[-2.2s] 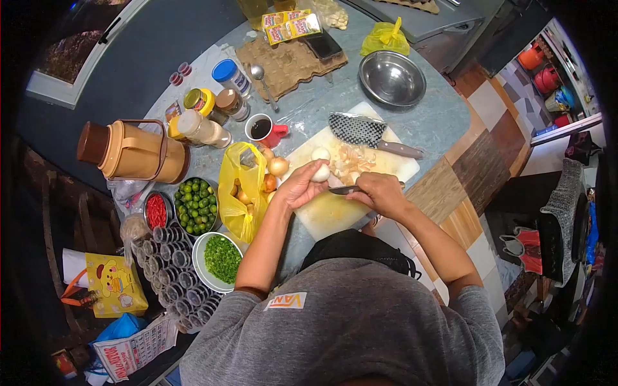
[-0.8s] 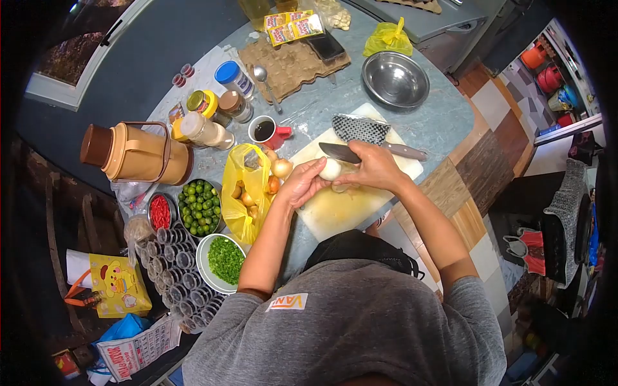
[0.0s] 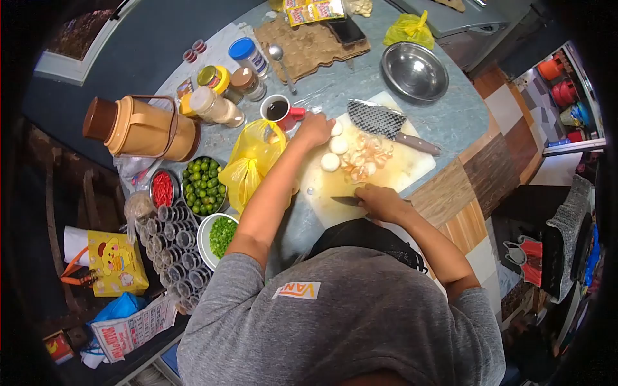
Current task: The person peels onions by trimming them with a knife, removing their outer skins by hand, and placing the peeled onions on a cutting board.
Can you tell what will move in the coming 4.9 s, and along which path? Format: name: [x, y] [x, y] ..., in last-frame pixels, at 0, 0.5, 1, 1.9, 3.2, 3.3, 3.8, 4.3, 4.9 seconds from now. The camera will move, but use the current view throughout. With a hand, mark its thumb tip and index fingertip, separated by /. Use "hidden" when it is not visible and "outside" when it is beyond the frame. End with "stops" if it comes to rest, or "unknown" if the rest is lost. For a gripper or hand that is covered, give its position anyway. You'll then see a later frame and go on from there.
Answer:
small dark-bladed knife: [354, 201] [371, 173] [360, 195] [347, 196] [342, 189] [342, 189] [358, 191] [351, 199] [342, 195]
left hand: [332, 120]/[323, 122] [296, 192]/[297, 185] [340, 201]/[329, 189] [339, 201]/[327, 190] [337, 205]/[327, 188] [338, 205]/[328, 188] [340, 205]/[332, 194] stops
right hand: [363, 203]/[363, 198] [376, 191]/[376, 177] [366, 206]/[370, 200] [367, 215]/[364, 207] [359, 204]/[357, 198] [359, 202]/[357, 197] [370, 208]/[369, 198] [372, 220]/[371, 208] [364, 222]/[361, 204]

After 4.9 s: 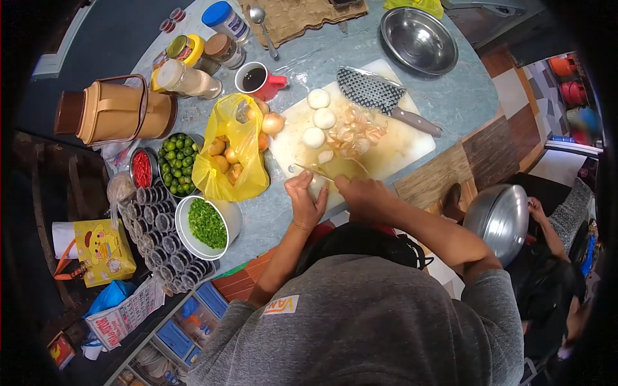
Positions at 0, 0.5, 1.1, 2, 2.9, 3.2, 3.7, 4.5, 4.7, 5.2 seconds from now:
small dark-bladed knife: [325, 178] [328, 175] [327, 174] [339, 146] [340, 124] [341, 127] [345, 128] [342, 130] [341, 132] [334, 146]
pale yellow onion: [316, 183] [316, 184] [307, 187] [322, 163] [323, 146] [323, 148] [323, 141] [325, 142] [326, 142] [319, 148]
left hand: [325, 187]/[310, 174] [325, 187]/[311, 175] [316, 194]/[302, 182] [326, 181]/[327, 148] [314, 150]/[321, 128] [317, 155]/[323, 129] [312, 137]/[321, 121] [307, 132]/[328, 121] [307, 133]/[327, 123] [305, 124]/[326, 119]
right hand: [349, 209]/[347, 188] [348, 191]/[345, 183] [343, 190]/[345, 184] [335, 169]/[345, 147] [331, 142]/[342, 132] [334, 151]/[344, 133] [337, 144]/[357, 133] [334, 158]/[351, 133] [331, 158]/[351, 134] [329, 163]/[344, 145]

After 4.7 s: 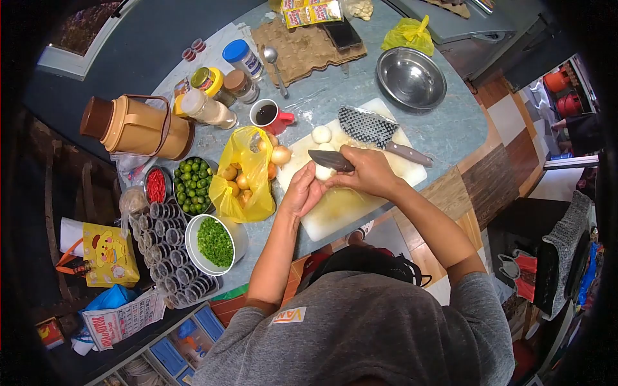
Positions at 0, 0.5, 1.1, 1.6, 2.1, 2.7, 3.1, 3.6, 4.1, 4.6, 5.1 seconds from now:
small dark-bladed knife: [338, 162] [332, 174] [343, 155] [341, 160] [341, 173] [339, 165] [340, 159] [339, 165] [340, 156] [329, 164] [342, 157]
left hand: [310, 163]/[328, 155] [308, 156]/[327, 152] [314, 156]/[330, 152] [319, 158]/[330, 155] [307, 158]/[326, 160] [310, 156]/[330, 163] [313, 153]/[332, 162] [312, 152]/[332, 160] [311, 146]/[331, 159] [316, 146]/[334, 154] [315, 159]/[325, 155]
right hand: [329, 184]/[347, 164] [328, 189]/[341, 174] [335, 182]/[354, 159] [332, 176]/[353, 162] [335, 189]/[352, 176] [330, 191]/[347, 167] [330, 188]/[348, 163] [329, 183]/[350, 169] [328, 177]/[350, 158] [322, 180]/[341, 165] [333, 173]/[353, 166]

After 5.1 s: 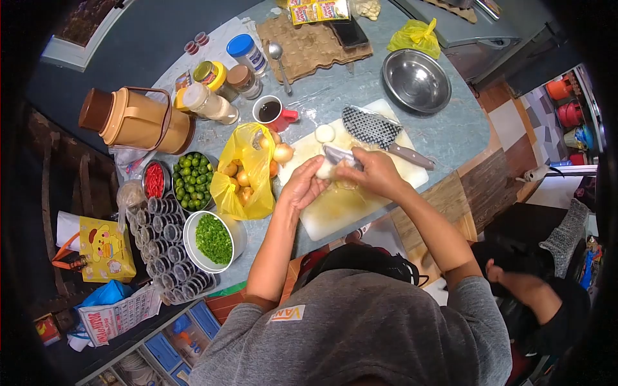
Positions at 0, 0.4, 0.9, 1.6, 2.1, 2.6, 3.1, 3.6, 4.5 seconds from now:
small dark-bladed knife: [347, 158] [344, 198] [359, 159] [346, 159] [351, 189] [342, 196] [330, 221] [324, 218] [328, 215]
pale yellow onion: [324, 170] [321, 164] [306, 177] [296, 174] stops
large yellow onion: [283, 152] [283, 152] [283, 152] [285, 152] [309, 191] [315, 205] [317, 213] stops
left hand: [319, 158]/[329, 154] [314, 157]/[320, 152] [303, 172]/[301, 168] [285, 155]/[286, 148] [310, 202]/[304, 181] [319, 217]/[312, 202] [323, 220]/[312, 208] stops
right hand: [337, 173]/[357, 167] [340, 213]/[352, 198] [348, 175]/[366, 162] [355, 174]/[358, 165] [364, 202]/[358, 190] [358, 215]/[355, 204] [343, 240]/[351, 235] [339, 246]/[344, 234] [344, 233]/[348, 230]

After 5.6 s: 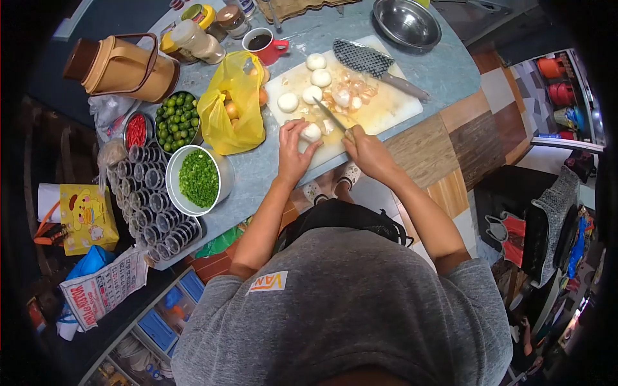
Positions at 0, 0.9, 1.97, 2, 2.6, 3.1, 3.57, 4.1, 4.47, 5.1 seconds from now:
small dark-bladed knife: [336, 122] [325, 137] [323, 137] [323, 136] [339, 112] [353, 104] [347, 102] [342, 100] stops
large yellow onion: [310, 132] [306, 136] [307, 136] [307, 136] [312, 121] [331, 117] [330, 111] [329, 113] [325, 109] [322, 108]
left hand: [320, 143]/[308, 123] [317, 145]/[305, 129] [316, 144]/[304, 128] [315, 144]/[303, 128] [300, 115]/[302, 107] [332, 129]/[327, 104] [332, 124]/[327, 97] [329, 125]/[323, 99] [326, 122]/[320, 95] [327, 114]/[321, 95]
right hand: [345, 142]/[356, 139] [337, 157]/[345, 151] [330, 153]/[339, 148] [330, 153]/[339, 148] [345, 129]/[347, 129] [351, 114]/[354, 109] [340, 117]/[347, 107] [333, 118]/[345, 108] [331, 112]/[340, 107] [330, 109]/[344, 109]

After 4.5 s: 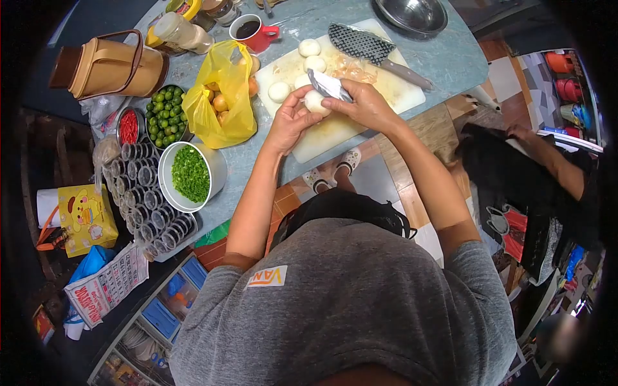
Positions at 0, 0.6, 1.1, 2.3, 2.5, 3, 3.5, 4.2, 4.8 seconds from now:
small dark-bladed knife: [334, 89] [333, 88] [338, 101] [326, 103] [326, 102] [329, 107] [334, 108] [324, 87] [319, 84]
large yellow onion: [318, 101] [314, 100] [305, 100] [315, 117] [313, 115] [313, 119] [307, 113] [307, 105] [306, 100]
left hand: [318, 115]/[312, 85] [320, 107]/[314, 85] [296, 92]/[303, 86] [303, 114]/[310, 101] [306, 120]/[304, 103] [315, 126]/[311, 103] [302, 117]/[305, 104] [289, 98]/[311, 97] [284, 89]/[311, 85]
right hand: [323, 105]/[334, 97] [322, 102]/[338, 100] [329, 110]/[338, 109] [319, 129]/[334, 108] [318, 123]/[336, 104] [323, 121]/[337, 111] [326, 120]/[339, 114] [315, 113]/[333, 94] [313, 116]/[328, 89]

